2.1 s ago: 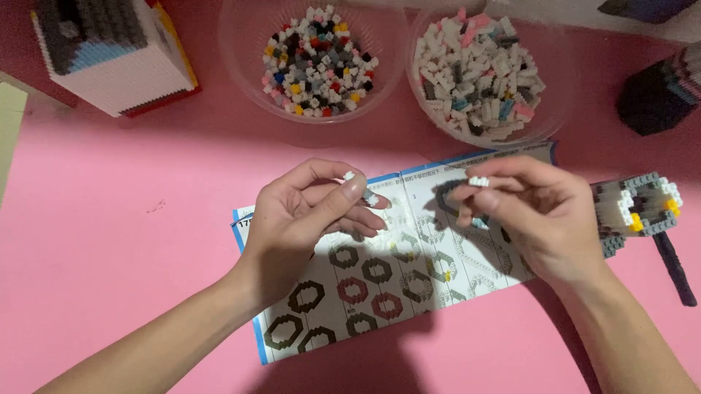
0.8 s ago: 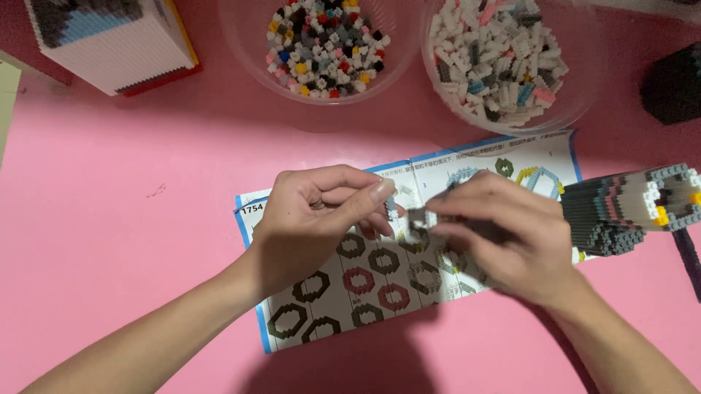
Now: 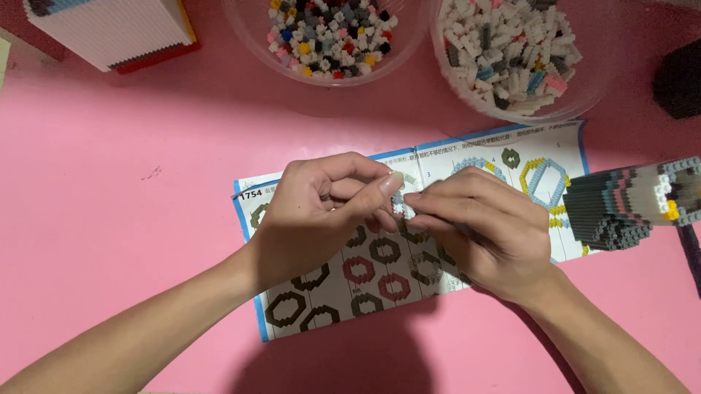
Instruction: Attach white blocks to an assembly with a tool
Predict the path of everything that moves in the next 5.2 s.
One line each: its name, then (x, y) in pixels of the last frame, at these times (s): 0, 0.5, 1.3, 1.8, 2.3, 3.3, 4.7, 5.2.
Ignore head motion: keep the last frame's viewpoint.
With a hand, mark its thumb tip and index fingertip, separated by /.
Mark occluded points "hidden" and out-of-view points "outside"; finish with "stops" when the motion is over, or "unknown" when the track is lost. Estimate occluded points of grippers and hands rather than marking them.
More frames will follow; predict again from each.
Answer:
grey and white block assembly: (398, 199) (397, 200) (392, 202) (405, 185) (420, 204) (413, 234) stops
small black hammer: (692, 254) (692, 254) (692, 254) (692, 254) (692, 254) hidden (592, 277) (624, 276)
small white block: (407, 211) (407, 211) (417, 204) (423, 198) (432, 204) hidden hidden hidden
left hand: (397, 183)/(401, 196) (398, 182)/(401, 193) (394, 180)/(395, 193) (414, 215)/(396, 120) (396, 216)/(405, 199) (398, 236)/(408, 230) (410, 228)/(390, 234) (405, 221)/(374, 231)
right hand: (412, 221)/(411, 201) (411, 222)/(411, 202) (410, 215)/(402, 198) (431, 204)/(421, 187) (416, 225)/(424, 193) (667, 298)/(676, 296) (599, 342)/(580, 316) unknown

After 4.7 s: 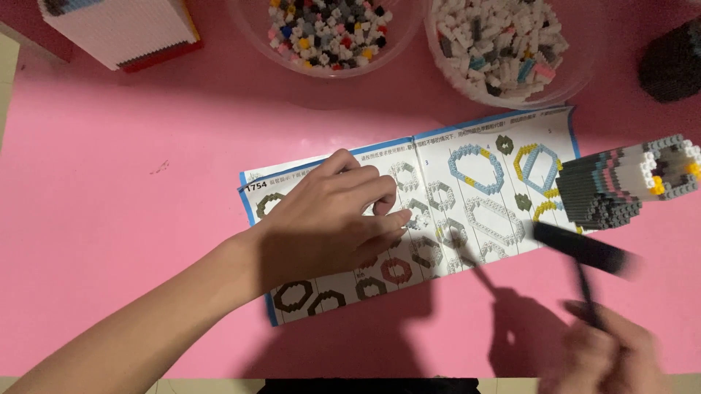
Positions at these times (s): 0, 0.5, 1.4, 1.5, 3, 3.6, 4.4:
grey and white block assembly: (413, 220) (408, 220) (403, 230) (403, 230) (370, 180) (370, 182) (362, 161)
small black hammer: (582, 260) (611, 256) outside stops
small white block: hidden hidden hidden hidden hidden (441, 179) (465, 145)
left hand: (407, 218)/(388, 224) (401, 211)/(373, 221) (381, 211)/(385, 228) (399, 233)/(393, 224) (377, 192)/(377, 186) (376, 195)/(353, 190) (366, 162)/(366, 153)

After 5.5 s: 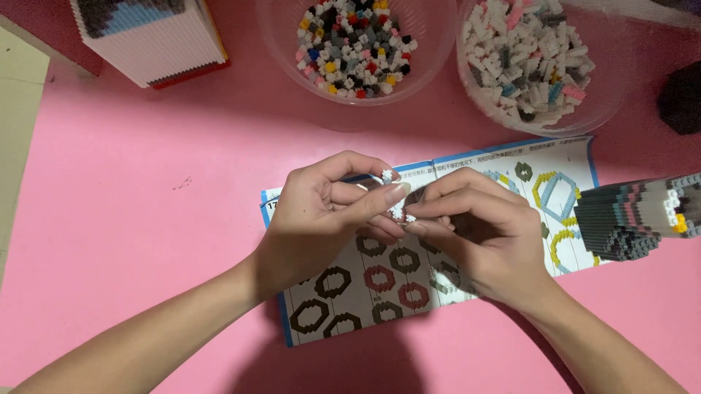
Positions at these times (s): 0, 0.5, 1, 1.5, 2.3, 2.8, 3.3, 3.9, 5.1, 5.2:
grey and white block assembly: (392, 195) (390, 194) (394, 196) (393, 196) (394, 197) (392, 195) (389, 191) (410, 209) stops
small white block: (410, 219) (402, 214) (404, 215) (405, 215) (407, 215) (402, 214) (398, 208) (426, 211) (432, 212) (436, 211)
left hand: (398, 193)/(394, 180) (397, 190)/(392, 178) (400, 193)/(394, 183) (402, 193)/(397, 184) (403, 195)/(395, 184) (400, 192)/(393, 183) (400, 189)/(395, 176) (394, 218)/(395, 200) (394, 224)/(386, 202) (393, 224)/(386, 201)
right hand: (412, 226)/(414, 215) (406, 224)/(407, 213) (413, 220)/(410, 212) (414, 218)/(410, 215) (418, 214)/(416, 216) (414, 217)/(409, 210) (411, 215)/(405, 202) (425, 224)/(425, 203) (435, 212)/(438, 204) (439, 212)/(440, 203)

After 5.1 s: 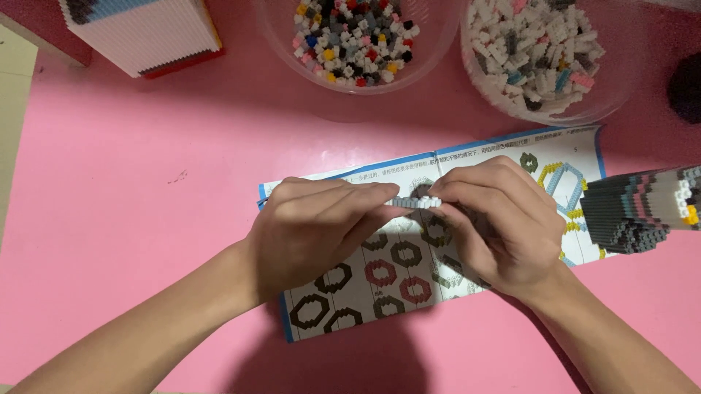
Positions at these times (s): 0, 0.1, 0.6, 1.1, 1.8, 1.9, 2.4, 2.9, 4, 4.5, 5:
grey and white block assembly: (413, 202) (415, 202) (412, 207) (407, 245) hidden hidden hidden hidden hidden hidden hidden
left hand: (395, 215)/(388, 193) (395, 215)/(387, 192) (388, 220)/(395, 204) (407, 246)/(396, 236) (433, 304)/(444, 251) (434, 274)/(434, 253) (415, 262)/(429, 252) (422, 263)/(448, 247) (420, 252)/(408, 248) (420, 254)/(408, 252) (422, 257)/(420, 254)
right hand: (438, 203)/(440, 194) (442, 202)/(443, 194) (424, 229)/(437, 183) (518, 153)/(480, 179) (431, 223)/(430, 219) (428, 228)/(437, 221) (533, 99)/(536, 112) (594, 81)/(610, 81) (448, 266)/(458, 223) (443, 251)/(454, 229) (444, 259)/(447, 225)

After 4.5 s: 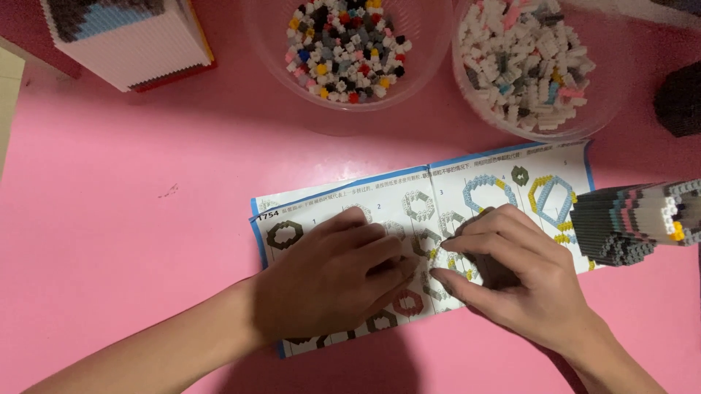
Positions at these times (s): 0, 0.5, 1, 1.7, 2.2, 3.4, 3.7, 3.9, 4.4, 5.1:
grey and white block assembly: hidden hidden hidden hidden hidden (327, 136) (337, 138) (336, 136) (347, 137) (365, 148)
long white block: (440, 259) (442, 259) (440, 257) (439, 255) hidden (339, 168) (342, 169) (344, 168) hidden hidden
left hand: (413, 276)/(401, 273) (415, 279)/(413, 276) (417, 276)/(400, 276) (411, 276)/(392, 281) (402, 267)/(392, 280) (322, 147)/(350, 148) (334, 149)/(348, 141) (335, 149)/(347, 137) (354, 169)/(345, 147) (365, 171)/(372, 163)
right hand: (435, 272)/(447, 249) (437, 280)/(440, 246) (436, 270)/(437, 244) (432, 272)/(433, 246) (428, 265)/(456, 251) (380, 36)/(393, 53) (360, 24)/(354, 38) (365, 22)/(357, 36) (362, 18)/(375, 33) (388, 31)/(407, 31)

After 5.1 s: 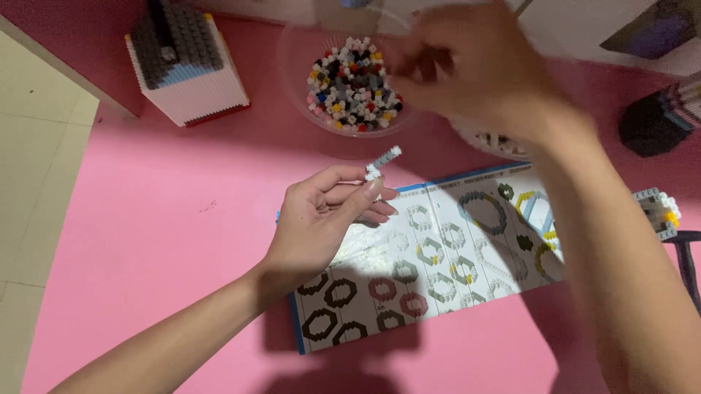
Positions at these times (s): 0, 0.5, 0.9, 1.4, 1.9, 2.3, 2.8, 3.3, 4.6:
grey and white block assembly: (377, 169) (386, 175) (391, 179) (401, 187) (403, 186) (406, 205) (409, 206) (405, 212) (416, 242)
small white block: (388, 81) (444, 242) (427, 232) (422, 234) (416, 236) (411, 238) (402, 233) (396, 235) hidden
left hand: (378, 186)/(383, 181) (381, 190)/(389, 175) (384, 196)/(394, 192) (390, 205)/(397, 200) (394, 204)/(402, 199) (398, 217)/(402, 223) (400, 221)/(401, 227) (401, 223)/(401, 232) (401, 247)/(405, 233)
right hand: (394, 80)/(408, 80) (451, 248)/(462, 238) (439, 238)/(424, 226) (437, 254)/(427, 233) (431, 249)/(429, 233) (417, 246)/(413, 236) (413, 237)/(407, 232) (416, 239)/(404, 230) (422, 246)/(432, 234)

